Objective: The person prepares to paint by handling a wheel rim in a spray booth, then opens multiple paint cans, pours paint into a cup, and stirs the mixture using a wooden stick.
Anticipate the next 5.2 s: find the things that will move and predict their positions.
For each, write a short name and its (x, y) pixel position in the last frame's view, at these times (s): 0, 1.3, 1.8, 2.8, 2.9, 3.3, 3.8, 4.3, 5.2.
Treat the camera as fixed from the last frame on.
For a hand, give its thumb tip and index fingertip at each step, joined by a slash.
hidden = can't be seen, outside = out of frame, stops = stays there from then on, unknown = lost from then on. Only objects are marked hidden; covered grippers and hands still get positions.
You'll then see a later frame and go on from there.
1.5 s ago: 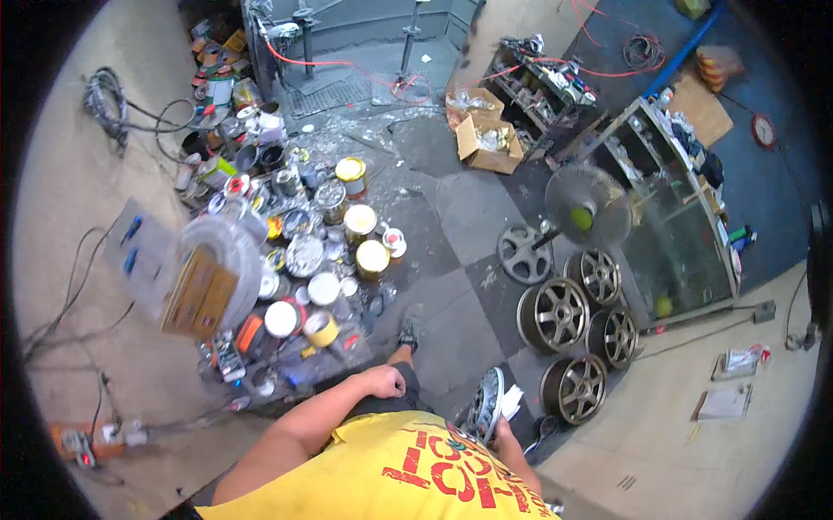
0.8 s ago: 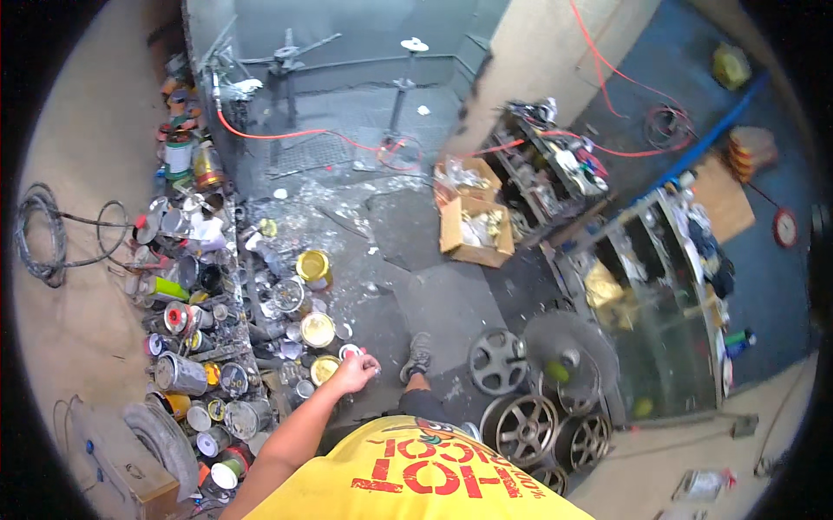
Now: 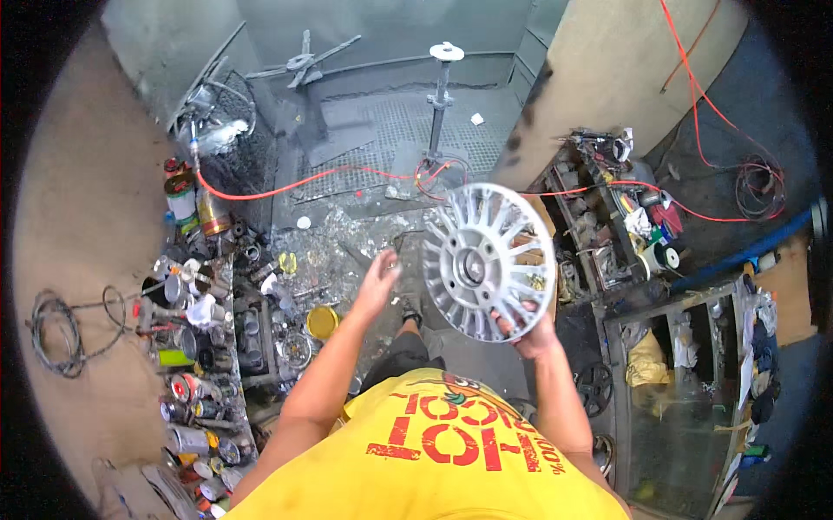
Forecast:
silver multi-spoke wheel rim: (487, 263) (447, 55) (448, 50) (444, 55) (444, 60) (450, 101) (468, 127) (477, 146) (499, 211)
grey paint-coated disc with center hole: (301, 61) (301, 61) (301, 61) (301, 61) (301, 61) (330, 54) (328, 55) (372, 58) (484, 80)
left hand: (405, 271)/(398, 255) (406, 55)/(415, 59) (408, 51)/(416, 55) (388, 67)/(387, 69) (371, 52)/(370, 53) (350, 52)/(338, 44) (347, 48)/(336, 44) (389, 39)/(385, 42) (478, 70)/(494, 62)
right hand: (527, 296)/(506, 299) (486, 48)/(481, 50) (482, 44)/(479, 46) (473, 57)/(473, 51) (467, 63)/(464, 58) (472, 104)/(470, 99) (487, 131)/(488, 128) (494, 151)/(492, 148) (507, 226)/(509, 221)

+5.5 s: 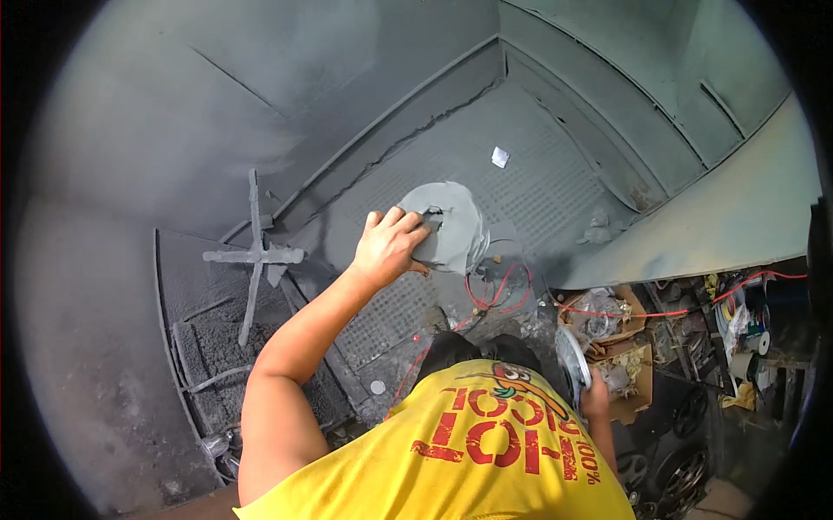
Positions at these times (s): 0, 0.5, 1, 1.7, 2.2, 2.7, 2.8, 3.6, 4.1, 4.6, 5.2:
silver multi-spoke wheel rim: (571, 364) (542, 330) (540, 333) (569, 340) (578, 353) (542, 263) (489, 249) (457, 236) (363, 207) stops
grey paint-coated disc with center hole: (442, 226) (464, 229) (466, 234) (448, 232) (453, 224) (453, 224) hidden hidden hidden hidden hidden
left hand: (421, 277)/(431, 231) (458, 285)/(451, 240) (453, 283)/(453, 249) (472, 282)/(490, 217) (460, 274)/(441, 206) (421, 300)/(438, 248) (376, 283)/(410, 236) (368, 252)/(393, 239) (447, 362)/(453, 365) (464, 469)/(464, 444) outside
right hand: (587, 387)/(587, 373) (571, 349)/(575, 336) (572, 354)/(572, 342) (590, 349)/(592, 338) (599, 365)/(601, 354) (656, 320)/(669, 277) (612, 293)/(623, 253) (539, 235)/(533, 227) (519, 316)/(519, 313) (525, 403)/(523, 393) (443, 481)/(436, 468)

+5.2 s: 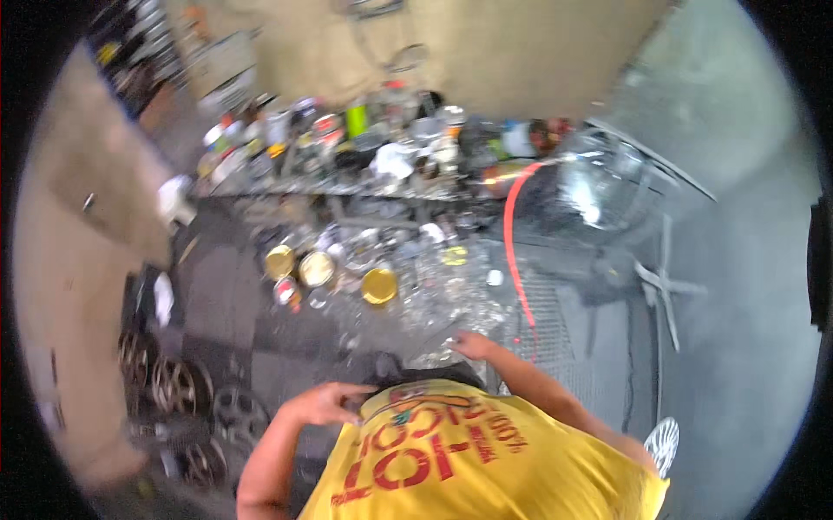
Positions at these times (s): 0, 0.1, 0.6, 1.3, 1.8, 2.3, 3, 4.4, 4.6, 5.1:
clear plastic mixing cup: (393, 162) (393, 162) (393, 162) (393, 162) (393, 162) (393, 162) (393, 162) (397, 169) (398, 186) (398, 203)
white paper sheet: (392, 157) (392, 157) (392, 157) (392, 157) (392, 157) (392, 157) (392, 157) (383, 165) (385, 185) (376, 195)
paint-stained stirring stick: hidden hidden hidden hidden hidden hidden (395, 141) (403, 140) (406, 156) (405, 160)
left hand: (363, 427)/(372, 392) (344, 395)/(357, 359) (340, 309)/(359, 287) (241, 166)/(239, 171) (194, 66)/(205, 73) (193, 94)/(190, 97) (319, 251)/(319, 251) (384, 248)/(382, 243) (390, 239)/(381, 221) (399, 220)/(405, 210)
right hand: (446, 347)/(455, 340) (423, 316)/(430, 308) (442, 310)/(444, 307) (428, 268)/(426, 272) (405, 384)/(406, 387) (369, 358)/(380, 361) (413, 195)/(420, 198) (402, 188)/(410, 166) (402, 209)/(411, 185) (393, 220)/(404, 183)

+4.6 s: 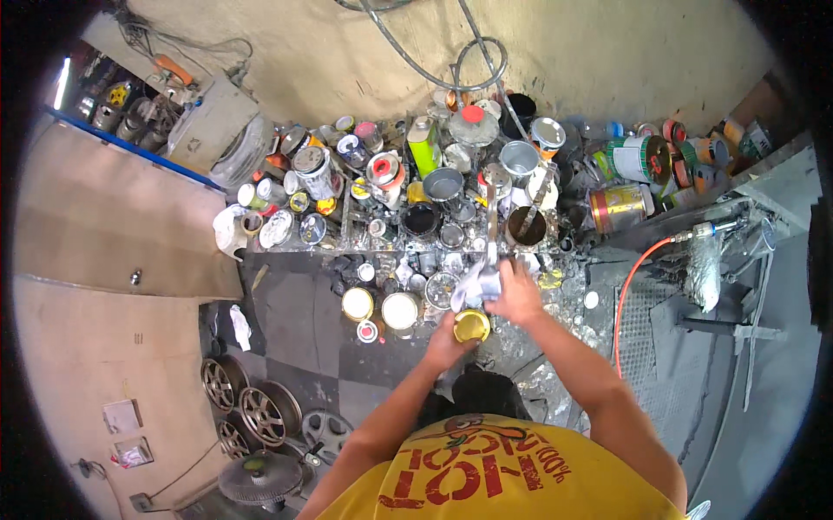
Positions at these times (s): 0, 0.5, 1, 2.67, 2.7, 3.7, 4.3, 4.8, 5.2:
clear plastic mixing cup: (484, 283) (482, 360) (429, 381) outside outside outside outside outside (437, 500)
white paper sheet: (466, 285) (453, 351) (389, 383) outside outside outside outside hidden hidden
paint-stained stirring stick: (492, 229) (492, 283) (465, 356) outside outside outside outside outside outside
left hand: (475, 340)/(464, 312) (485, 351)/(493, 330) (452, 382)/(455, 350) outside outside outside outside (472, 512)/(487, 489) (448, 486)/(468, 457)
right hand: (490, 304)/(501, 270) (477, 369)/(491, 330) (436, 387)/(433, 374) outside outside outside outside outside (459, 497)/(475, 479)

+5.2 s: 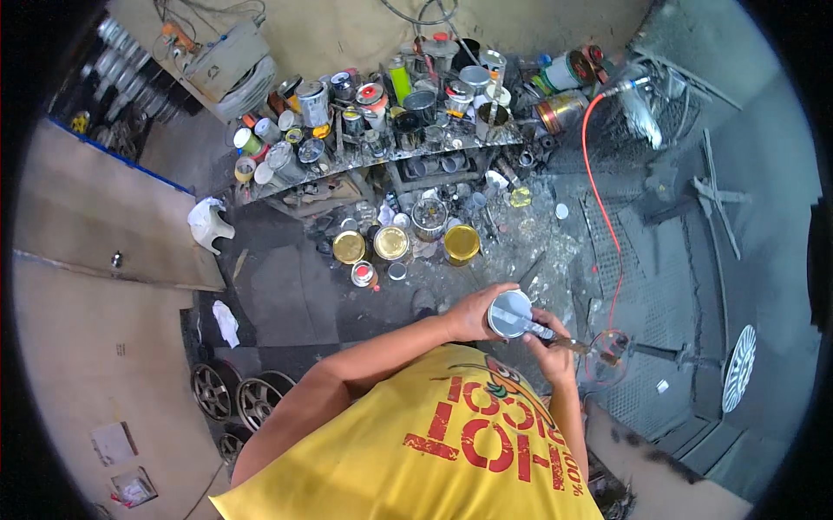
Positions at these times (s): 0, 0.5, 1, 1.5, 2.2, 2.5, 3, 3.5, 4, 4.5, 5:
clear plastic mixing cup: (510, 313) (444, 252) (477, 146) (460, 128) stops
paint-stained stirring stick: (547, 334) (503, 256) (515, 155) (491, 125) stops
small can of white paint: (458, 97) (458, 97) (458, 97) (458, 97) (458, 97) (458, 97) (458, 97) (457, 101) (454, 104) (490, 87) (532, 117)
round paint-stained can lid: (458, 91) (458, 91) (458, 91) (458, 91) (458, 91) (458, 91) (458, 91) (454, 95) (450, 99) (477, 82) (530, 104)
left hand: (505, 339)/(515, 285) (464, 290)/(458, 238) (437, 311)/(423, 294) (450, 352)/(442, 354) (441, 326)/(434, 325) (421, 303)/(424, 301) (447, 149)/(444, 147) (469, 111)/(451, 87) (461, 113)/(443, 92) (490, 99)/(469, 71) (546, 123)/(517, 93)
right hand: (524, 337)/(530, 314) (479, 273)/(487, 260) (489, 165)/(494, 161) (467, 145)/(473, 143) (473, 142)/(480, 142) (470, 182)/(476, 179) (567, 255)/(569, 257) (601, 231)/(598, 234) (618, 221)/(616, 225) (564, 129)/(555, 114) (538, 140)/(520, 105)

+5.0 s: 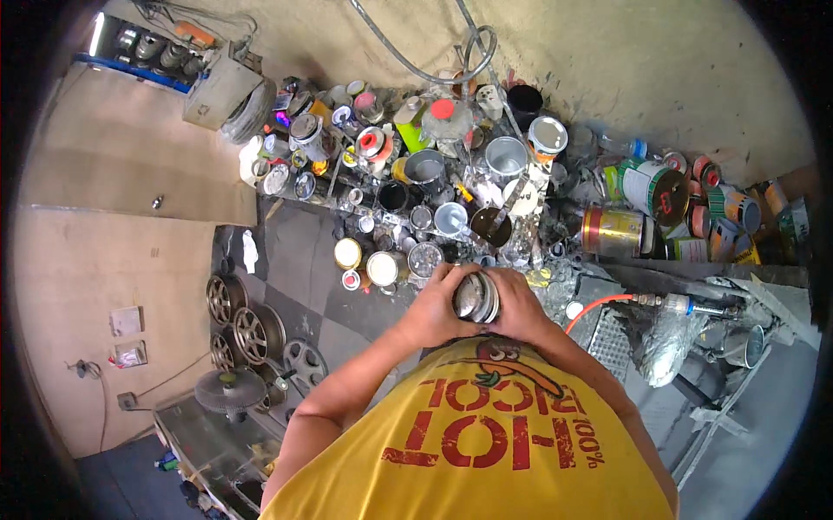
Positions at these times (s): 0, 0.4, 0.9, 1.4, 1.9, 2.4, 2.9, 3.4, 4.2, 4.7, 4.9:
paint-stained stirring stick: (484, 242) (484, 242) (484, 242) (484, 242) (484, 242) (484, 242) (484, 242) (479, 223) (568, 214) (543, 197) (536, 194)
small can of white paint: (483, 298) (484, 281) (464, 295) (463, 187) (486, 178) (462, 183) (393, 270) (395, 274) (475, 183) stops
round paint-stained can lid: (471, 296) (410, 262) (454, 297) (460, 182) (484, 174) (462, 181) (388, 280) (392, 275) (472, 179) (440, 195) (422, 239)
left hand: (478, 327)/(475, 264) (427, 299)/(426, 239) (463, 326)/(457, 266) (468, 210)/(464, 166) (488, 194)/(485, 163) (469, 202)/(456, 164) (406, 297)/(376, 260) (410, 297)/(385, 256) (488, 200)/(472, 163) (458, 212)/(441, 185) (440, 245)/(421, 229)
right hand: (477, 323)/(484, 270) (476, 303)/(485, 251) (465, 311)/(467, 267) (525, 305)/(536, 272) (576, 345)/(582, 329) (564, 326)/(566, 308) (487, 276)/(495, 255) (492, 225)/(491, 218) (631, 253)/(618, 246) (589, 205)/(581, 199) (545, 190)/(541, 188)

